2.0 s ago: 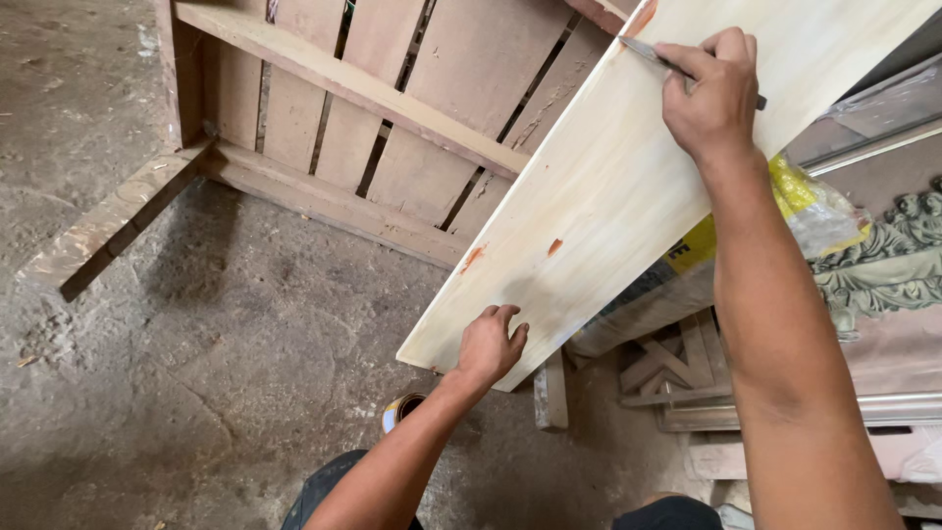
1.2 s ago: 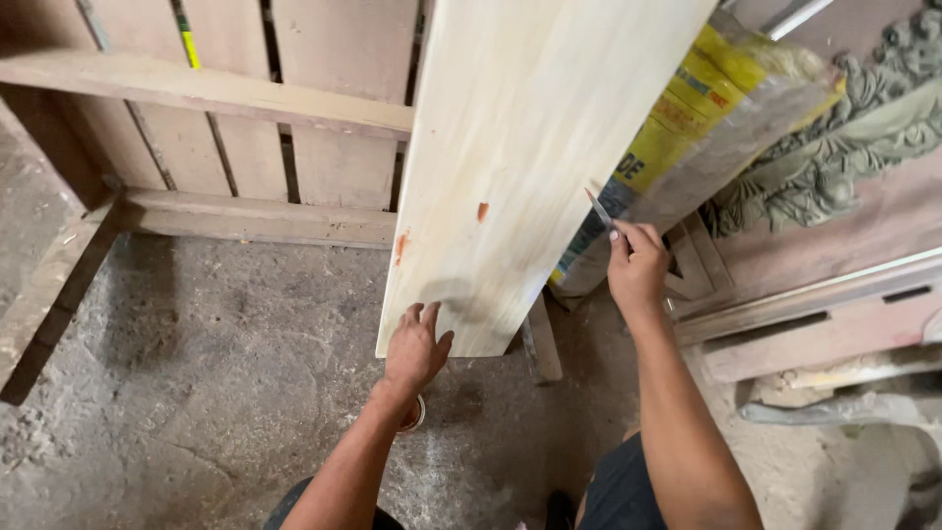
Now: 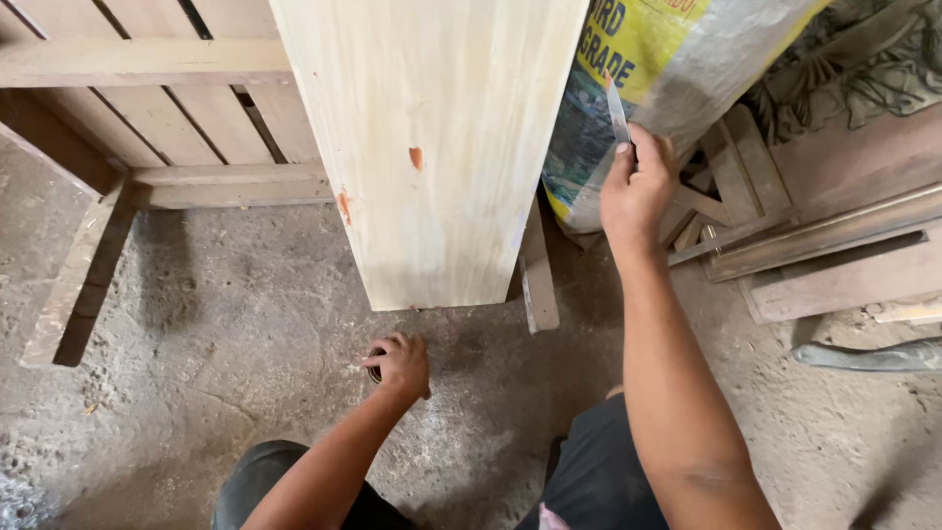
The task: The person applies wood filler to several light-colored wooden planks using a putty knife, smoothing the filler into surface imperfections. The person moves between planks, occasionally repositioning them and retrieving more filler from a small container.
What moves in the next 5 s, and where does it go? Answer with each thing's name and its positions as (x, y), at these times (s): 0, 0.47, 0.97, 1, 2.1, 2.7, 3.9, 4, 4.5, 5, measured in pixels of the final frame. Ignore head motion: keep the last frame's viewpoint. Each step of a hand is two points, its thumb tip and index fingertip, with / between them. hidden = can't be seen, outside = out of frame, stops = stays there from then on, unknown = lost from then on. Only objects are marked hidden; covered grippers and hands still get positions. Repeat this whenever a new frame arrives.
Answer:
putty knife: (620, 121) (604, 112) (576, 145) (565, 148) (544, 241) (482, 321) (556, 204) (559, 203) (553, 231) (545, 250)
small can of wood filler: (381, 365) (417, 354) (458, 340) stops
left hand: (428, 389)/(412, 335) (434, 347)/(431, 319) (471, 315)/(446, 277) (468, 312)/(444, 276) (435, 302)/(423, 283) (429, 310)/(412, 305) (442, 317)/(429, 306) stops
right hand: (625, 149)/(627, 128) (603, 136)/(602, 118) (588, 160)/(584, 151) (583, 163)/(577, 154) (542, 231)/(540, 228) (509, 331)/(498, 319) (583, 214)/(555, 209) (586, 214)/(556, 206) (567, 235)/(543, 228) (560, 251)/(544, 245)

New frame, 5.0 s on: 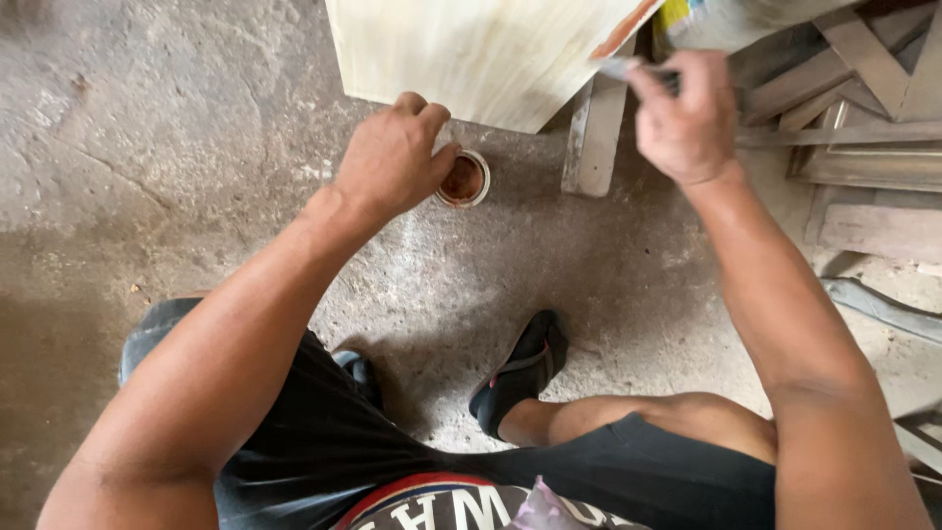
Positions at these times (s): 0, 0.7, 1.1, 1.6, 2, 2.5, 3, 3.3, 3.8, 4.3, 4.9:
putty knife: (636, 72) (609, 79) (490, 161) (622, 65) outside outside outside outside outside (773, 19) outside
left hand: (453, 146)/(435, 121) (454, 144)/(434, 119) (450, 139)/(434, 110) (433, 135)/(418, 104) (442, 144)/(427, 114) (448, 146)/(433, 116) (448, 151)/(435, 116) (453, 148)/(440, 115) (499, 87)/(489, 44) outside unknown
right hand: (657, 80)/(642, 63) (632, 96)/(620, 72) (528, 182)/(524, 157) (572, 110)/(561, 107) outside outside outside (756, 9)/outside outside (770, 37)/(769, 15) outside

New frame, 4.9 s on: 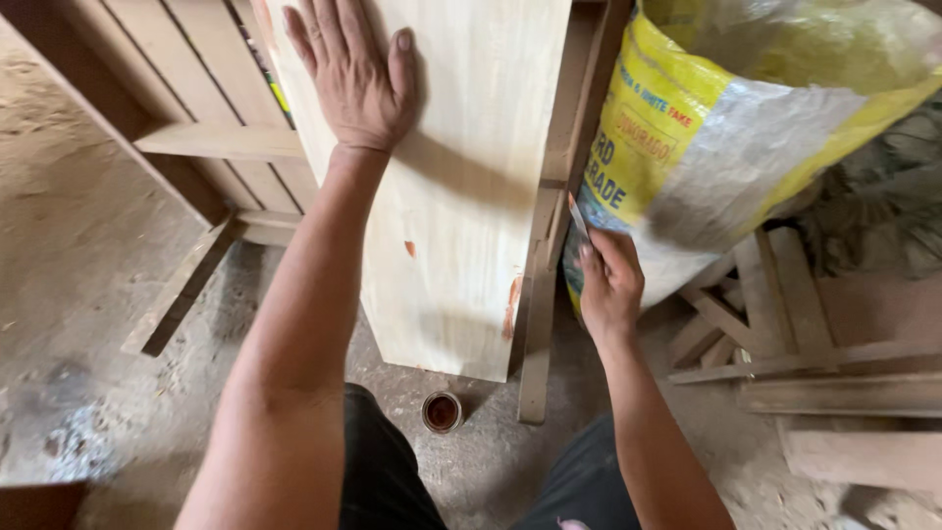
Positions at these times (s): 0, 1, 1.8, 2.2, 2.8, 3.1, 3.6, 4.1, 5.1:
putty knife: (581, 224) (585, 170) (561, 163) outside outside outside outside (542, 105) hidden
left hand: (401, 29)/outside (412, 34)/outside (407, 31)/outside (409, 36)/outside (411, 37)/outside (408, 36)/outside (410, 38)/outside (415, 62)/outside unknown
right hand: (585, 251)/(583, 231) (597, 201)/(589, 174) (583, 178)/(565, 152) outside outside outside outside (555, 135)/(541, 105) unknown

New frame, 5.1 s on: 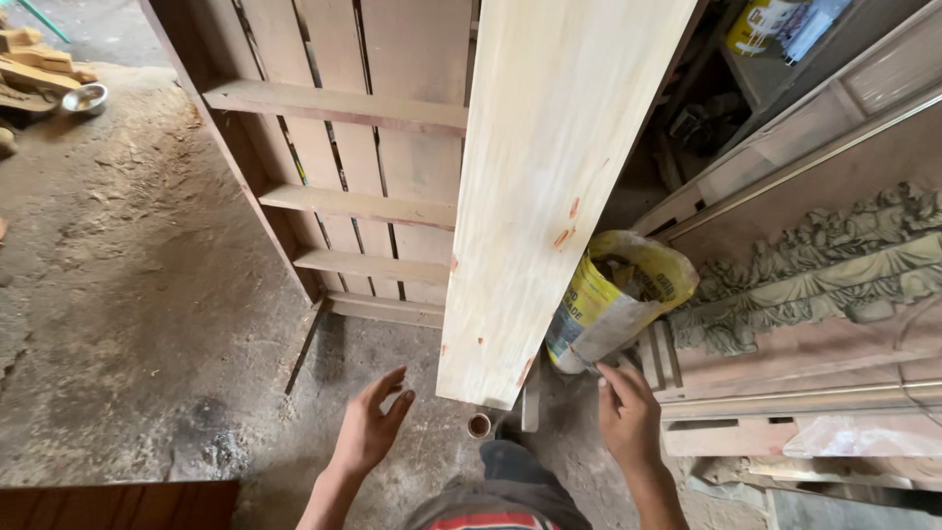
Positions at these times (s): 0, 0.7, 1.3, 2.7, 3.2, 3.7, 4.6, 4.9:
putty knife: (593, 368) (644, 250) (630, 185) outside (549, 28) outside (678, 17) outside
long pale wooden plank: (537, 162) (537, 162) (579, 36) outside outside outside outside outside
left hand: (407, 398)/(399, 372) (496, 141)/(474, 102) outside outside outside outside stops
right hand: (604, 381)/(602, 365) (655, 267)/(654, 252) (637, 204)/(641, 187) outside (559, 29)/(544, 13) outside (678, 25)/(683, 20) outside

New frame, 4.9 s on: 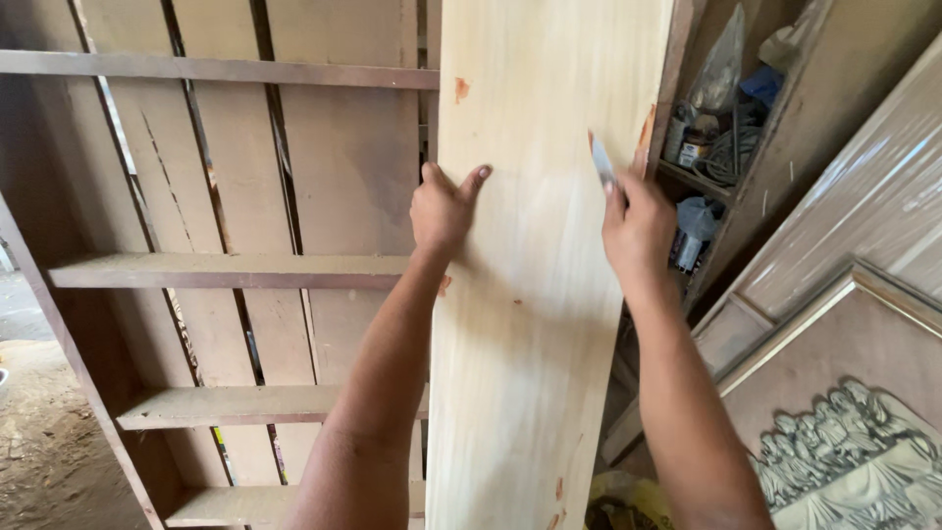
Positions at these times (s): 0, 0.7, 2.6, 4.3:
putty knife: (605, 168) outside outside hidden
long pale wooden plank: (533, 265) (535, 212) (539, 189) (520, 459)
right hand: (610, 189)/(615, 178) (580, 5)/outside outside (649, 439)/(636, 434)

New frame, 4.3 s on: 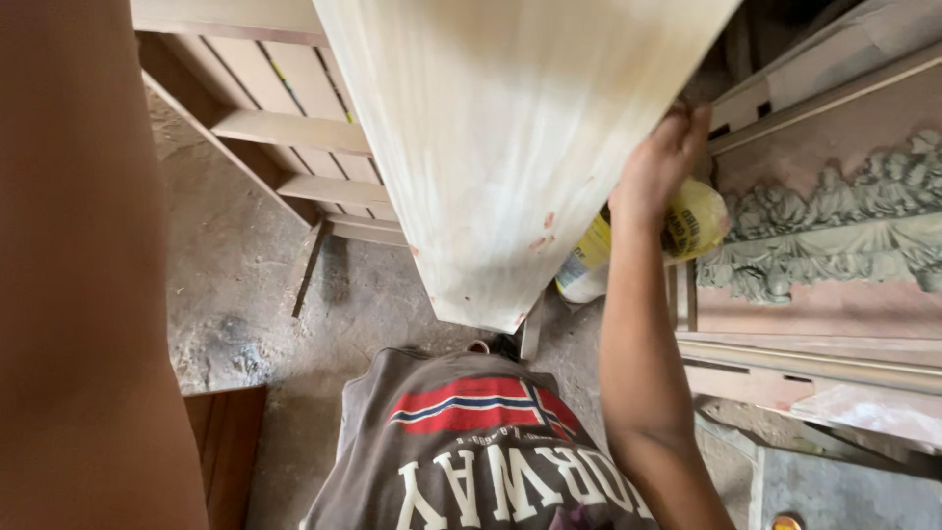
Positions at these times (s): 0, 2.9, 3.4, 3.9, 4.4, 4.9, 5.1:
putty knife: hidden (490, 135) (512, 26) (530, 2) (578, 91) (564, 121) (484, 46)
long pale wooden plank: (500, 110) (334, 85) outside outside outside outside outside
right hand: (681, 109)/(667, 101) (441, 167)/(447, 170) (475, 42)/(488, 41) (492, 19)/(505, 27) (544, 108)/(553, 103) (552, 134)/(557, 122) (487, 72)/(490, 54)

